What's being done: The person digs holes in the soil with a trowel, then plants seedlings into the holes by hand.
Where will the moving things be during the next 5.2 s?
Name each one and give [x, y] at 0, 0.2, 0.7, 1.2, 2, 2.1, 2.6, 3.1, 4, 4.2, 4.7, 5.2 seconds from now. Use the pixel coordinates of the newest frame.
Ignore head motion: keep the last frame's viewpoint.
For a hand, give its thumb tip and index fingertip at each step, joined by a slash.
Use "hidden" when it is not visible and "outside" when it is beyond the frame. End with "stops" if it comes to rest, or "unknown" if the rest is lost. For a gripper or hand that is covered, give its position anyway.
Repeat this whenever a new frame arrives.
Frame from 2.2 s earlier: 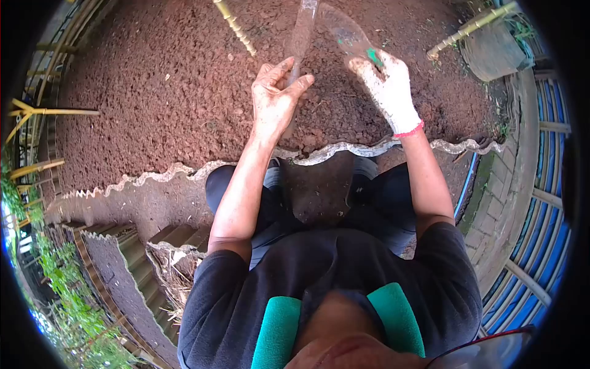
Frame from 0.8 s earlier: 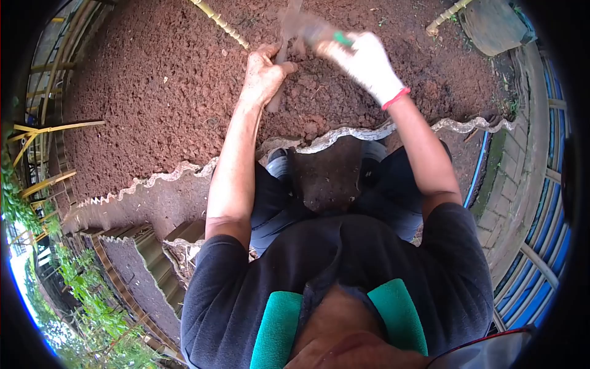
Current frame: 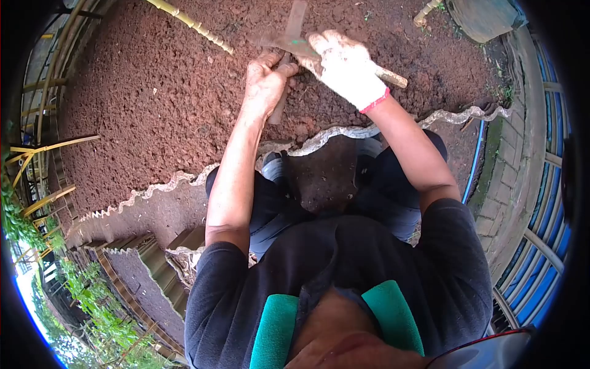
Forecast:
narrow muddy metal trowel: [287, 57] [279, 57] [263, 63] [257, 57] [306, 112] [306, 110] [308, 107] [265, 65] [293, 67] [297, 66] [299, 77] [348, 116]
wooden-handled sickle with green mark: [323, 55] [359, 13] [308, 71] [334, 27] [346, 104] [343, 99] [346, 97] [312, 79] [435, 59] [497, 123] [458, 191] hidden
left hand: [294, 66]/[289, 54] [284, 54]/[290, 52] [241, 54]/[252, 50] [242, 48]/[245, 43] [309, 124]/[312, 115] [307, 130]/[313, 119] [311, 123]/[310, 104] [251, 58]/[256, 54] [288, 59]/[291, 60] [290, 57]/[289, 58] [288, 68]/[290, 68] [350, 95]/[342, 101]
right hand: [301, 51]/[319, 42] [342, 17]/[350, 17] [293, 82]/[298, 55] [323, 30]/[335, 19] [319, 111]/[321, 95] [319, 106]/[320, 90] [317, 97]/[326, 87] [298, 84]/[301, 58] [421, 47]/[429, 47] [488, 104]/[487, 102] [455, 178]/[453, 180] [484, 133]/[486, 126]

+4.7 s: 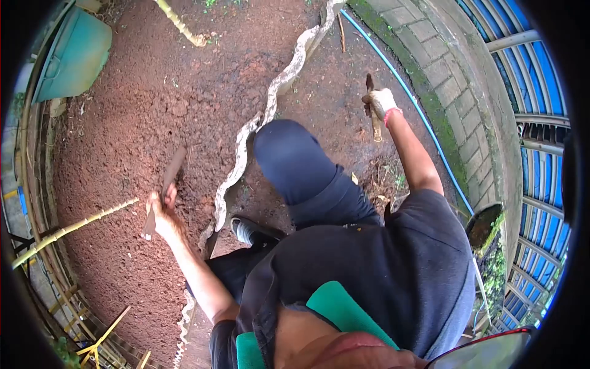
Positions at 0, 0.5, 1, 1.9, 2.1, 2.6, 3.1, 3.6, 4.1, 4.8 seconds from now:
narrow muddy metal trowel: [165, 189] [182, 203] [204, 95] [175, 55] [186, 51] [183, 49] [180, 47] [177, 46] [180, 60] [162, 74]
wooden-handled sickle with green mark: [372, 107] hidden hidden [309, 188] [309, 188] [309, 188] [309, 188] hidden hidden hidden
left hand: [152, 194]/[157, 189] [167, 192]/[176, 193] [208, 169]/[174, 159] [236, 188]/[216, 159] [238, 188]/[218, 162] unknown
right hand: [363, 98]/[365, 101] [316, 48]/[313, 40] [211, 102]/[211, 93] [148, 70]/[156, 61] [155, 64]/[163, 55] unknown

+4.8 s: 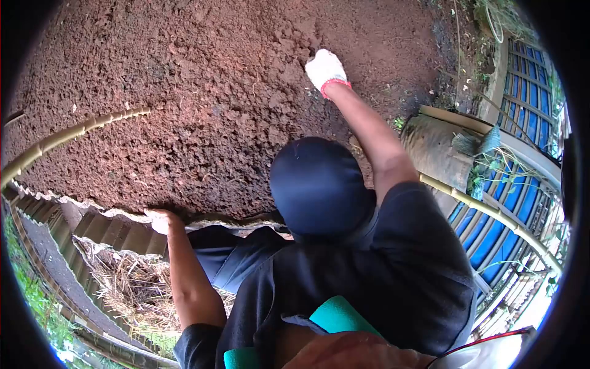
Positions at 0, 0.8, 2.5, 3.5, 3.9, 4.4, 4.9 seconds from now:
narrow muddy metal trowel: [315, 51] [353, 40] [337, 80] stops
long thin twig: hidden hidden [382, 34] [397, 52] [438, 71] [456, 69] [484, 98]
right hand: [312, 60]/[316, 62] [352, 44]/[360, 44] outside [395, 68]/[398, 68] [435, 78]/[438, 77] [450, 71]/[444, 58] [467, 104]/[471, 103]

